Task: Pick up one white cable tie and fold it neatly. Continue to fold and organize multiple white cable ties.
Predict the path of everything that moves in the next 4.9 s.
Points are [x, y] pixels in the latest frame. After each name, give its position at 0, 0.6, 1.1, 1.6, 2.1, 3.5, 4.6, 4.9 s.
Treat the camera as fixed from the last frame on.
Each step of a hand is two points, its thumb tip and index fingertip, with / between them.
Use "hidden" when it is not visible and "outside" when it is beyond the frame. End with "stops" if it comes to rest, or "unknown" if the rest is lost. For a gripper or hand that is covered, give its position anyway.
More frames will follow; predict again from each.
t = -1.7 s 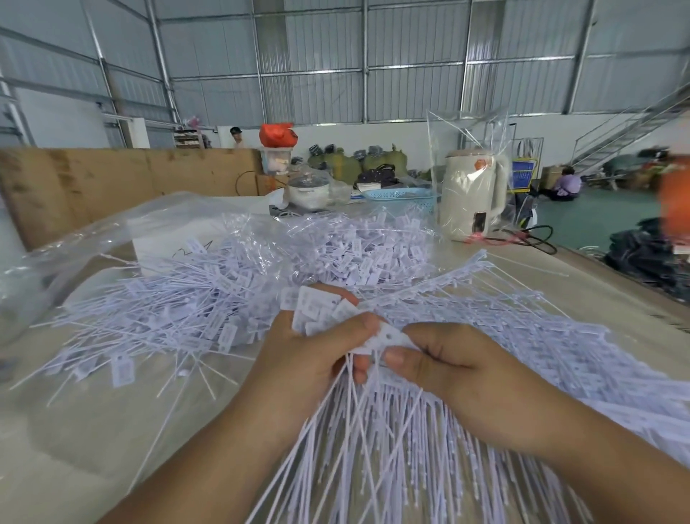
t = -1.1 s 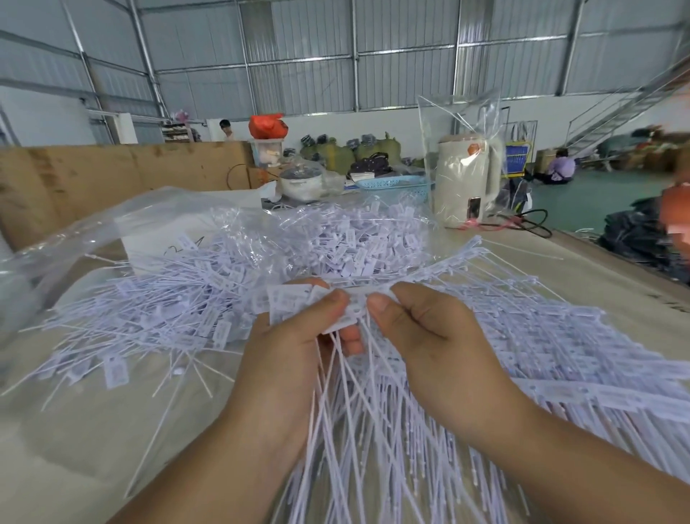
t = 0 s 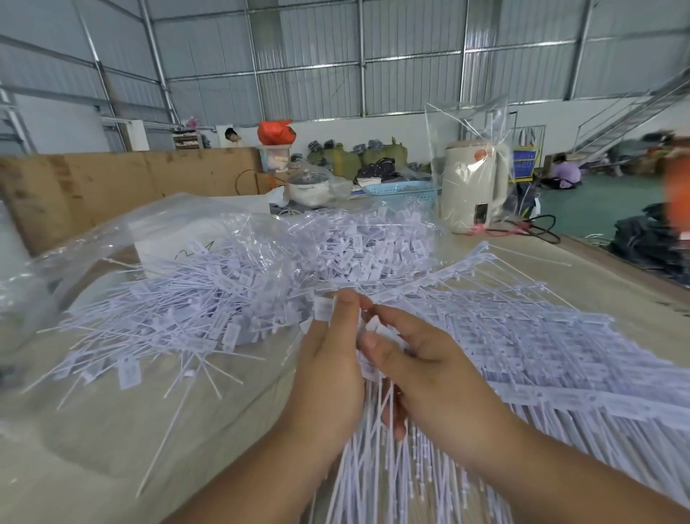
bunch of white tag cable ties: [369, 362] [385, 348] [369, 344] [231, 367] [231, 388] [270, 393] stops
strip of white tag cable ties: [433, 278] [433, 278] [433, 278] [433, 278] [433, 278] [365, 286] [359, 257] [339, 244]
left hand: [355, 281]/[401, 329] [401, 389]/[411, 291] [403, 375]/[364, 261] [270, 400]/[299, 367] [252, 392]/[231, 359] [349, 305]/[353, 306] [295, 282]/[307, 279] [243, 264]/[258, 261]
right hand: [359, 335]/[342, 318] [386, 318]/[369, 328] [337, 317]/[363, 324] [220, 298]/[254, 308] [205, 349]/[231, 367] [351, 280]/[358, 283] [343, 268]/[387, 249] [330, 265]/[348, 229]

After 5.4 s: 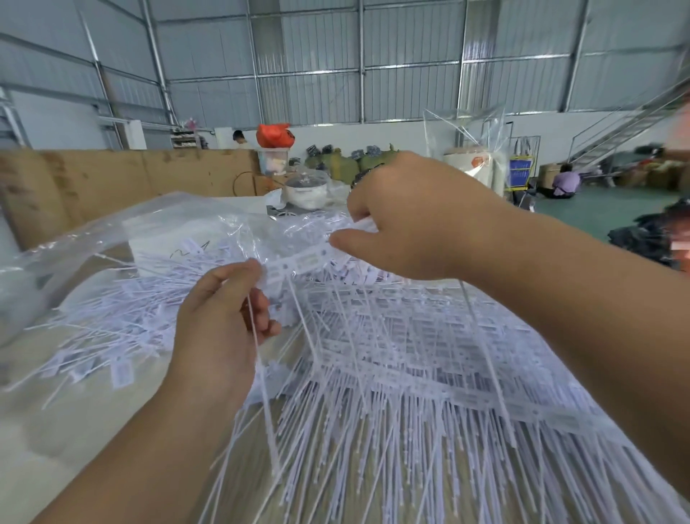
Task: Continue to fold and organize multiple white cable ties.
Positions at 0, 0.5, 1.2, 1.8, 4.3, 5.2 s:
strip of white tag cable ties: [329, 254] [355, 280] [358, 279] [370, 242] [321, 316] [358, 304]
left hand: [261, 267]/[257, 270] [254, 274]/[250, 278] [245, 270]/[242, 272] [239, 259]/[238, 271] [295, 310]/[294, 284] [280, 297]/[291, 264]
right hand: [322, 228]/[382, 235] [362, 296]/[394, 267] [370, 294]/[400, 278] [390, 229]/[437, 230] [400, 339]/[402, 339] [377, 409]/[370, 367]

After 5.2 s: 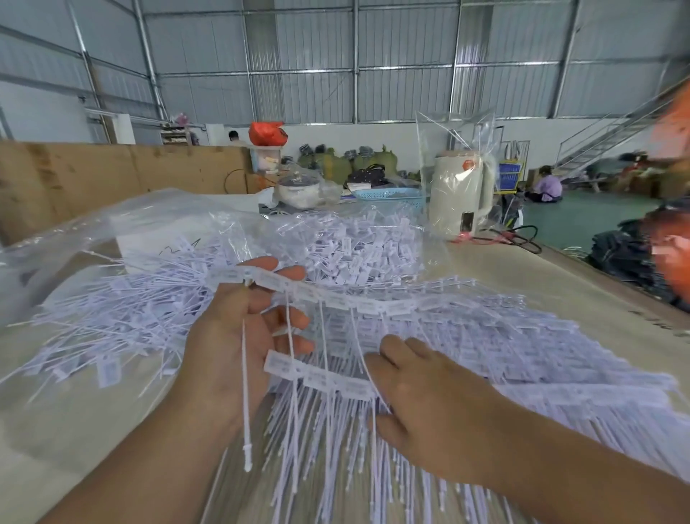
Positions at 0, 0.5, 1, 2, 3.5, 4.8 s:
strip of white tag cable ties: [350, 303] [346, 310] [341, 319] [363, 283] [352, 294] [313, 274]
strip of white tag cable ties: [453, 393] [453, 412] [449, 428] [439, 415] stops
right hand: [367, 407]/[361, 365] [374, 452]/[351, 351] [404, 359]/[370, 297] [465, 291]/[460, 290] [468, 265]/[446, 254] [370, 375]/[365, 381]

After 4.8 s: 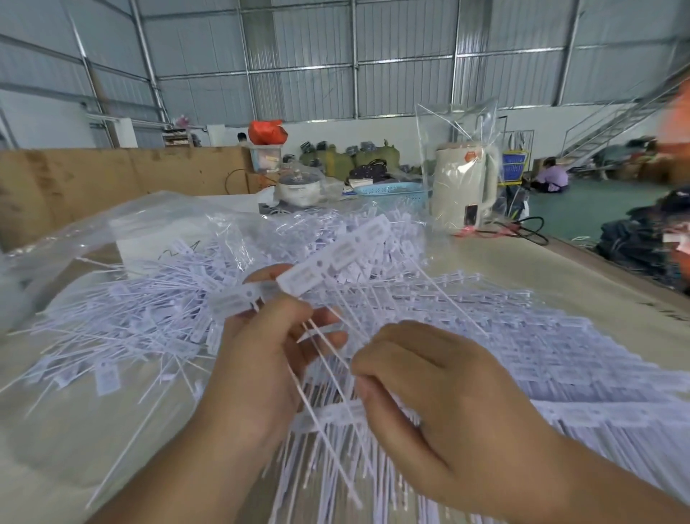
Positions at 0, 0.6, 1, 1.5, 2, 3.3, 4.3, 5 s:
strip of white tag cable ties: [307, 276] [284, 269] [239, 241] [373, 283] [379, 306] [368, 320] [320, 308] [370, 341]
strip of white tag cable ties: [539, 413] [481, 414] [484, 411] [468, 410] stops
left hand: [319, 307]/[315, 278] [253, 285]/[261, 278] [215, 255]/[213, 269] [331, 297]/[338, 298] [332, 324]/[344, 319] [356, 329]/[363, 324] [316, 290]/[342, 313] [364, 311]/[390, 328]
right hand: [367, 380]/[362, 386] [399, 398]/[390, 372] [408, 393]/[429, 405] [402, 321]/[381, 301] [476, 277]/[453, 282] [390, 323]/[411, 338] [400, 298]/[396, 308] [391, 331]/[391, 308]

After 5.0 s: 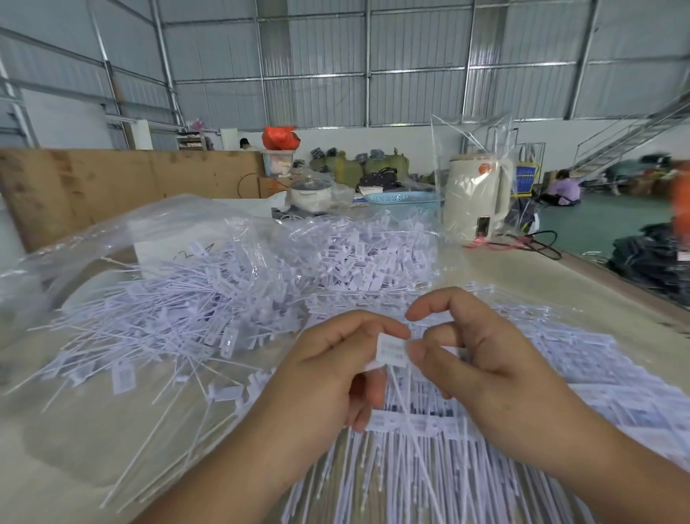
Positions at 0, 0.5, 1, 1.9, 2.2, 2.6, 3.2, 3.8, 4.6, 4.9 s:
strip of white tag cable ties: [391, 353] [394, 362] [387, 331] [401, 361] [399, 366] [344, 319] [402, 373] [393, 349] [400, 373] [389, 364]
left hand: [386, 323]/[412, 341] [382, 335]/[404, 340] [381, 322]/[401, 316] [404, 331]/[421, 348] [395, 338]/[400, 345] [333, 312]/[351, 312] [395, 349]/[415, 363] [389, 341]/[388, 339] [411, 366]/[413, 369] [395, 356]/[398, 351]
right hand: [414, 344]/[414, 321] [406, 360]/[426, 394] [395, 329]/[414, 373] [408, 349]/[380, 321] [399, 378]/[408, 410] [460, 301]/[484, 343] [395, 388]/[380, 308] [397, 358]/[428, 391] [396, 390]/[380, 315] [410, 385]/[457, 408]

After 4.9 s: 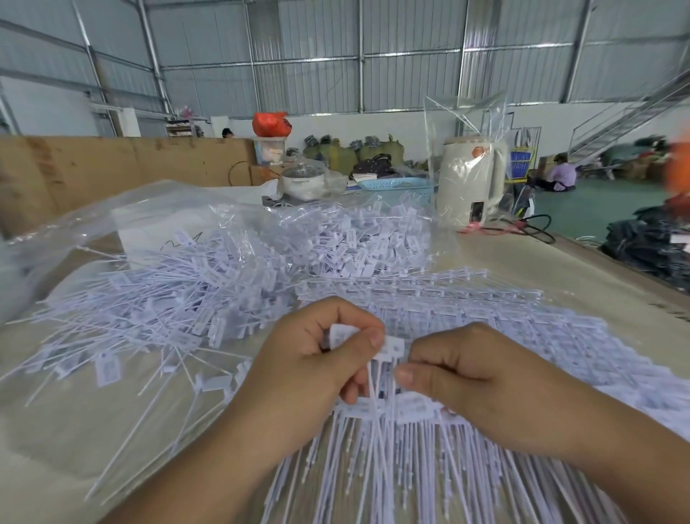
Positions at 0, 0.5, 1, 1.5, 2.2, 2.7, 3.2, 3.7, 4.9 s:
strip of white tag cable ties: [375, 348] [392, 351] [389, 348] [392, 331] [379, 345] [378, 341] [373, 348] [363, 353] [355, 339]
left hand: [381, 340]/[384, 335] [396, 342]/[408, 347] [406, 354]/[401, 347] [397, 335]/[380, 344] [407, 337]/[395, 297] [386, 323]/[413, 314] [404, 353]/[412, 331] [384, 361]/[387, 327] [378, 347]/[369, 310]
right hand: [397, 369]/[445, 391] [400, 316]/[419, 355] [395, 318]/[419, 355] [399, 324]/[436, 364] [377, 345]/[371, 363] [379, 340]/[367, 276] [343, 393]/[379, 265] [386, 375]/[422, 400] [373, 372]/[395, 382]

